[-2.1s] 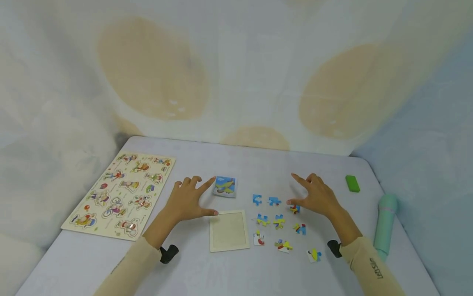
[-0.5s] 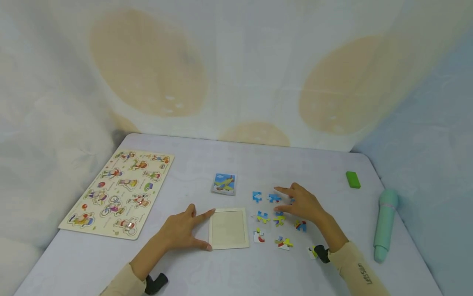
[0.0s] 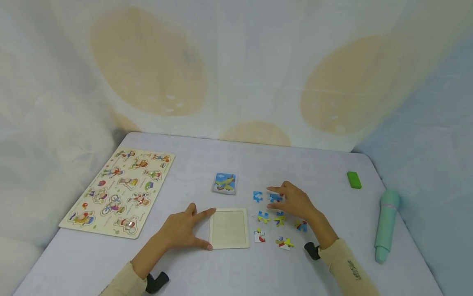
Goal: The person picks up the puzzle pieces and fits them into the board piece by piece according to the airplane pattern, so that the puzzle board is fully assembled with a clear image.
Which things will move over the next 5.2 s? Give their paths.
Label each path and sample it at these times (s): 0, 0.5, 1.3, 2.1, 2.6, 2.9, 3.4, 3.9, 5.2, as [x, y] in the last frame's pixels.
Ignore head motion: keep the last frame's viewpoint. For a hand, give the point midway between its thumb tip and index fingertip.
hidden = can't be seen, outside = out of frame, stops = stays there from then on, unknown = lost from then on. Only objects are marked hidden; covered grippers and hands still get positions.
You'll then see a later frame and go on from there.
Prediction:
blue corner puzzle piece with cloud: [258, 196] [258, 196] [258, 195] [235, 211] [222, 217] [218, 217] stops
right hand: [268, 198] [262, 197] [259, 198] [236, 212] [223, 219] [219, 218] [219, 233] [218, 232] [275, 200]

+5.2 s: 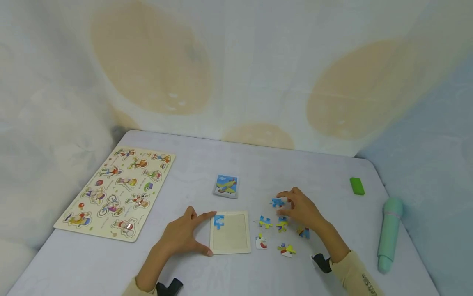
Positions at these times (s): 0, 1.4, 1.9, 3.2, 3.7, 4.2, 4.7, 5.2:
blue sky edge puzzle piece: [277, 202] [278, 204] [276, 204] [239, 219] [229, 219] stops
right hand: [278, 205] [280, 207] [278, 207] [243, 221] [232, 221] [230, 222] [229, 232] [228, 232]

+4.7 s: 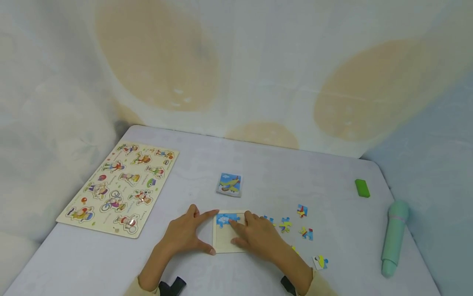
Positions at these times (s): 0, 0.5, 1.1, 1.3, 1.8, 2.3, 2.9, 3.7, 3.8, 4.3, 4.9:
corner puzzle piece with red airplane tail: [302, 210] [302, 210] [302, 210] [302, 210] [302, 210] [302, 210] [303, 211] [304, 212] [305, 211] [294, 212] [267, 219]
right hand: [231, 231] [231, 232] [255, 229] [273, 227] [298, 218] [304, 212] [302, 212] [303, 213] [303, 214] [292, 215] [266, 222]

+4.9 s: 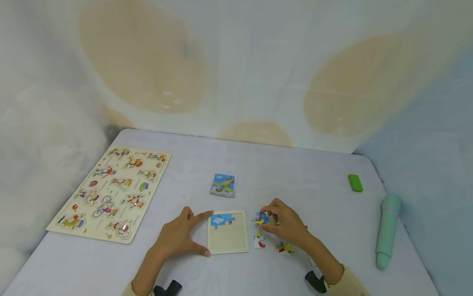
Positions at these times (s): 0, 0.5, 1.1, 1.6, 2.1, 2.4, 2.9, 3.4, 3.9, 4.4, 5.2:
corner puzzle piece with red airplane tail: [262, 218] [248, 218] [238, 218] stops
right hand: [261, 221] [246, 222] [238, 221] [237, 224] [239, 235] [247, 228] [263, 221] [265, 223] [265, 224] stops

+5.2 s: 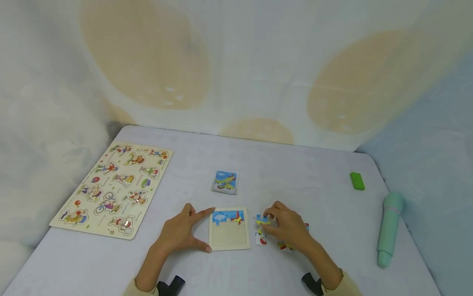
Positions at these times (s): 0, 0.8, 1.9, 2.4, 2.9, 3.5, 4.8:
blue and yellow wing edge puzzle piece: [262, 220] [233, 225] [218, 228] stops
right hand: [264, 223] [235, 229] [218, 232] [218, 240] [218, 242] [220, 237] [217, 239]

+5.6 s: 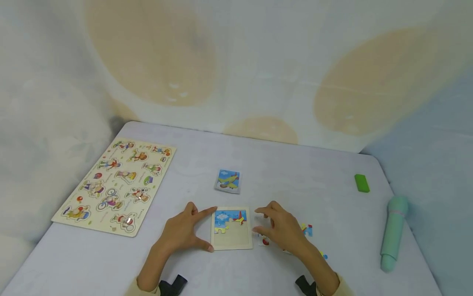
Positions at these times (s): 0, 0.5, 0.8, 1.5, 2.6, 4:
blue and yellow fuselage puzzle piece: [284, 220] [284, 220] [286, 220] [286, 219] [245, 228] [230, 227]
right hand: [255, 221] [279, 221] [284, 221] [285, 220] [244, 229] [233, 239]

